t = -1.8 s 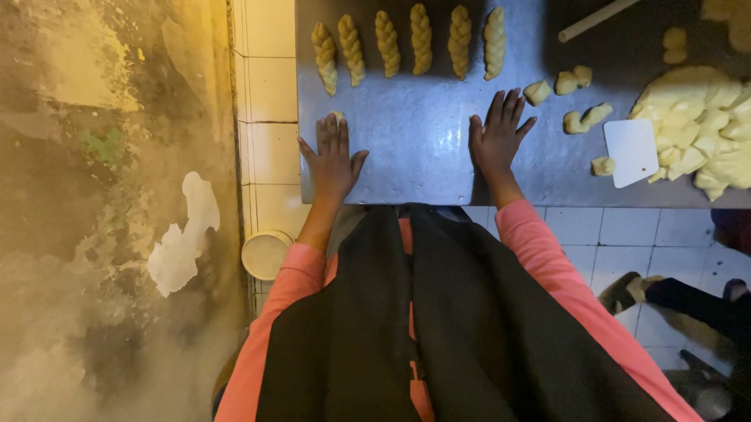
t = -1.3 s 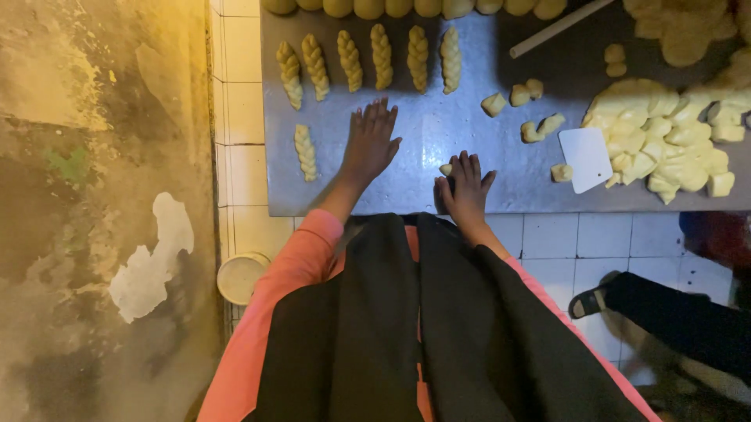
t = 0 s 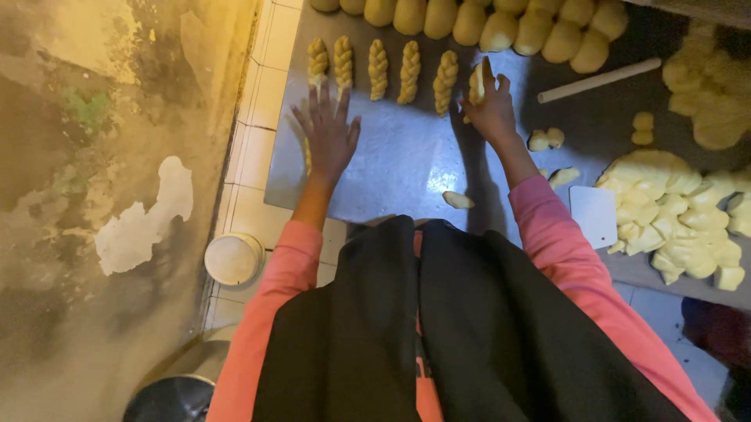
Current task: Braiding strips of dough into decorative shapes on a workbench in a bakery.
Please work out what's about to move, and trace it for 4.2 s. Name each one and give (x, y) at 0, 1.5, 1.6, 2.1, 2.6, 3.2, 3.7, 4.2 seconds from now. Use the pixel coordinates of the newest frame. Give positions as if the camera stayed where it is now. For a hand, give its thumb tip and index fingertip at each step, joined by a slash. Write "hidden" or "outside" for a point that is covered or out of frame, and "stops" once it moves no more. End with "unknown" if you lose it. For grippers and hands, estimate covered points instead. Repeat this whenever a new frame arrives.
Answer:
braided dough loaf: (475, 89) (437, 105) (394, 129) (336, 140) (327, 144) stops
dough piece for a strand: (458, 200) (458, 200) (458, 200) (458, 200) (446, 173) (437, 168) hidden hidden
left hand: (359, 117)/(346, 85) (346, 121)/(329, 87) (332, 140)/(317, 112) (326, 183)/(323, 156) (354, 185)/(348, 157) (476, 203)/(488, 170) (456, 246)/(476, 220) (471, 247)/(491, 220)
right hand: (463, 104)/(489, 58) (438, 110)/(449, 79) (389, 131)/(393, 98) (327, 148)/(327, 110) (457, 155)/(467, 137) (437, 164)/(474, 140) (426, 232)/(447, 201) (434, 255)/(472, 230)

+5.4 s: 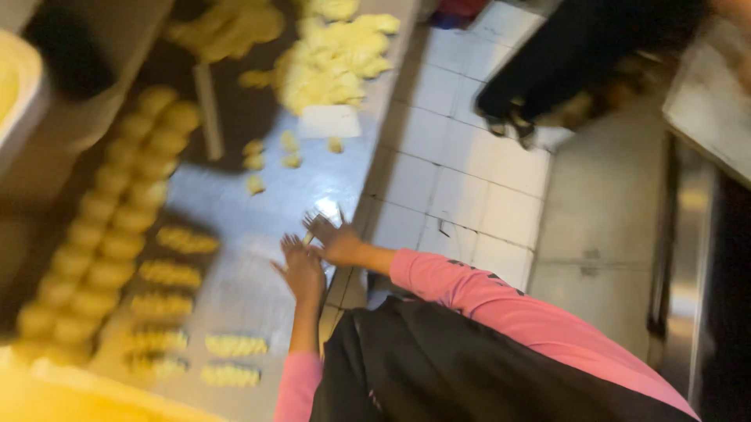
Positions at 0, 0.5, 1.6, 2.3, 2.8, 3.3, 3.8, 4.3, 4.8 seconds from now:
dough piece for a strand: (309, 240) (304, 257) (259, 312) (260, 301) (260, 301) (260, 301) hidden hidden hidden
dough piece for a strand: (255, 185) (255, 185) (255, 185) (233, 210) (309, 241) (369, 247) (416, 241) (433, 230) (433, 236)
left hand: (310, 251)/(297, 237) (301, 252)/(276, 242) (281, 314)/(273, 320) (307, 327)/(287, 318) (282, 281)/(258, 275) (381, 245)/(368, 211) (425, 244)/(432, 210) (445, 245)/(449, 224) (440, 246)/(446, 231)
right hand: (309, 251)/(305, 221) (299, 248)/(285, 223) (250, 287)/(239, 292) (249, 219)/(227, 210) (319, 241)/(304, 241) (366, 218)/(355, 234) (404, 235)/(411, 244) (420, 236)/(417, 241) (421, 236)/(419, 245)

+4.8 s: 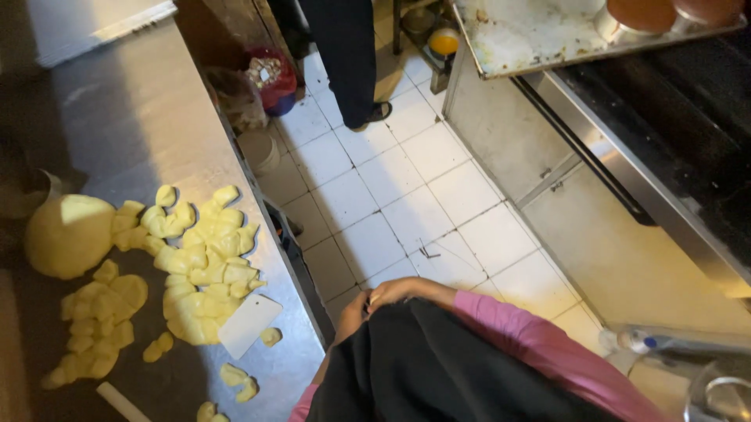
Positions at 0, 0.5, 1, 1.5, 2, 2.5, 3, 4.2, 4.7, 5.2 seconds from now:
dough piece for a strand: (368, 306) (369, 306) (367, 300) (360, 305) (354, 303) outside outside hidden outside hidden
left hand: (379, 309)/(374, 292) (380, 307)/(373, 290) (364, 308)/(359, 308) (355, 309)/(351, 308) (354, 322)/(346, 318) outside/(272, 419) outside outside (285, 414)/(264, 417) (293, 405)/(267, 400)
right hand: (368, 309)/(376, 314) (373, 311)/(373, 312) (363, 305)/(361, 303) (357, 303)/(356, 303) (353, 304)/(351, 307) (290, 408)/(274, 420) outside outside outside outside

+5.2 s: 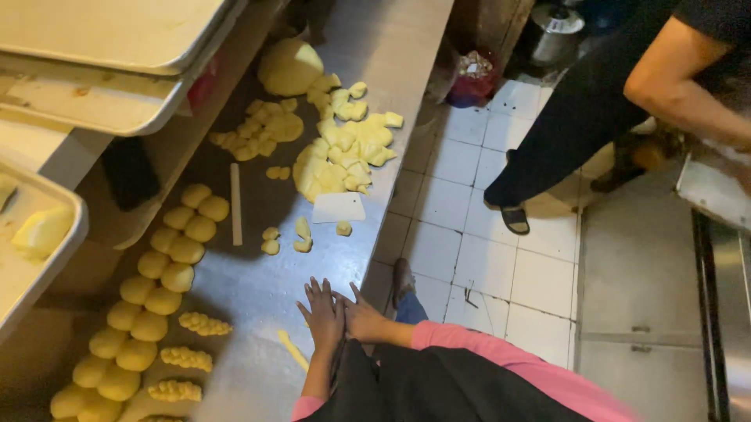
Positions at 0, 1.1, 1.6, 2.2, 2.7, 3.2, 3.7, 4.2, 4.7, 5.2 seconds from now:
dough piece for a strand: hidden hidden (330, 283) (307, 289) (305, 288) (302, 286) (290, 284) (291, 297) (297, 307) (297, 307)
dough piece for a strand: (344, 229) (344, 229) (344, 229) (344, 229) (344, 229) (344, 229) (344, 229) (344, 229) (317, 210) (318, 237)
left hand: (341, 297)/(325, 279) (336, 291)/(318, 272) (342, 310)/(323, 288) (305, 274)/(279, 255) (304, 278)/(279, 260) (310, 309)/(297, 287) (270, 293)/(272, 291) (274, 297)/(271, 296) (301, 309)/(276, 296) (296, 313)/(269, 306)
right hand: (339, 332)/(322, 307) (336, 334)/(326, 288) (334, 302)/(331, 274) (295, 279)/(280, 258) (299, 284)/(287, 260) (321, 291)/(304, 275) (313, 278)/(311, 276) (320, 304)/(302, 296) (323, 225)/(310, 214) (325, 275)/(306, 267)

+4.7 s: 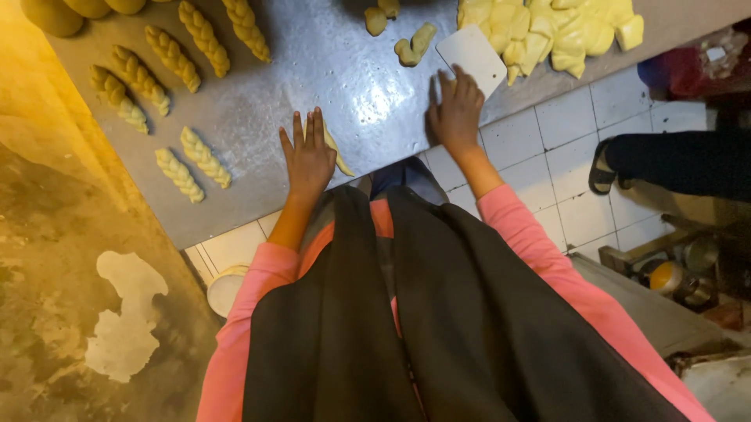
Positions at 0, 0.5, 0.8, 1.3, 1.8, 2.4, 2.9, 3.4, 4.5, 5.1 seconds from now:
dough piece for a strand: (447, 77) (401, 112) (377, 131) (341, 158) (344, 144) (347, 129) (375, 149) (375, 144) (335, 163) (332, 154)
left hand: (325, 147)/(316, 111) (317, 149)/(301, 115) (317, 176)/(303, 143) (301, 188)/(298, 161) (298, 181)/(298, 156) (393, 142)/(391, 103) (391, 153)/(377, 110) (378, 165)/(369, 126) (329, 127)/(331, 126) (320, 115)/(304, 109)
right hand: (432, 103)/(437, 76) (377, 149)/(370, 121) (323, 106)/(325, 61) (355, 174)/(364, 135) (325, 68)/(341, 23) (360, 151)/(371, 102) (368, 171)/(391, 131) (377, 166)/(393, 136) (345, 181)/(353, 180) (334, 186)/(352, 180)

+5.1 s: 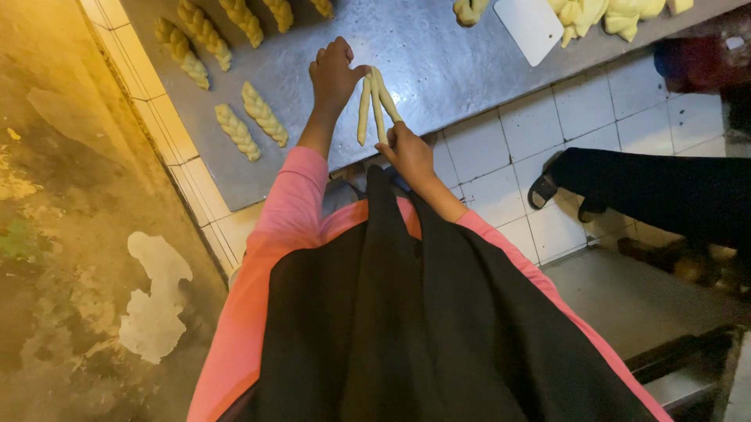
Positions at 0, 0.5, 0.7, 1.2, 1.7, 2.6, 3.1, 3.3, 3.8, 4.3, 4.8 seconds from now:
dough piece for a strand: (364, 111) (364, 111) (364, 111) (348, 98) (332, 83) (359, 98) (372, 101) (387, 111) (379, 103) (368, 99) (363, 124)
dough piece for a strand: (388, 101) (386, 103) (384, 99) (393, 80) (357, 98) (392, 98) (357, 113) (356, 114) (373, 102) (352, 108) (366, 102)
dough piece for a strand: (378, 113) (381, 125) (381, 125) (381, 125) (369, 106) (381, 110) (378, 111) (366, 123) (369, 127) (364, 123) (370, 114)
left hand: (367, 70)/(352, 62) (385, 102)/(381, 65) (380, 98)/(376, 57) (351, 103)/(346, 102) (348, 82)/(343, 78) (377, 125)/(377, 114) (376, 82)/(372, 79) (376, 78)/(370, 78) (376, 84)/(368, 77) (356, 120)/(347, 96) (379, 128)/(376, 119)
right hand: (376, 147)/(394, 142) (392, 124)/(397, 103) (397, 119)/(399, 108) (403, 77)/(396, 86) (357, 127)/(366, 117) (395, 89)/(384, 95) (384, 114)/(382, 114) (369, 138)/(372, 123) (376, 138)/(372, 122) (390, 129)/(378, 98) (383, 120)/(369, 88)

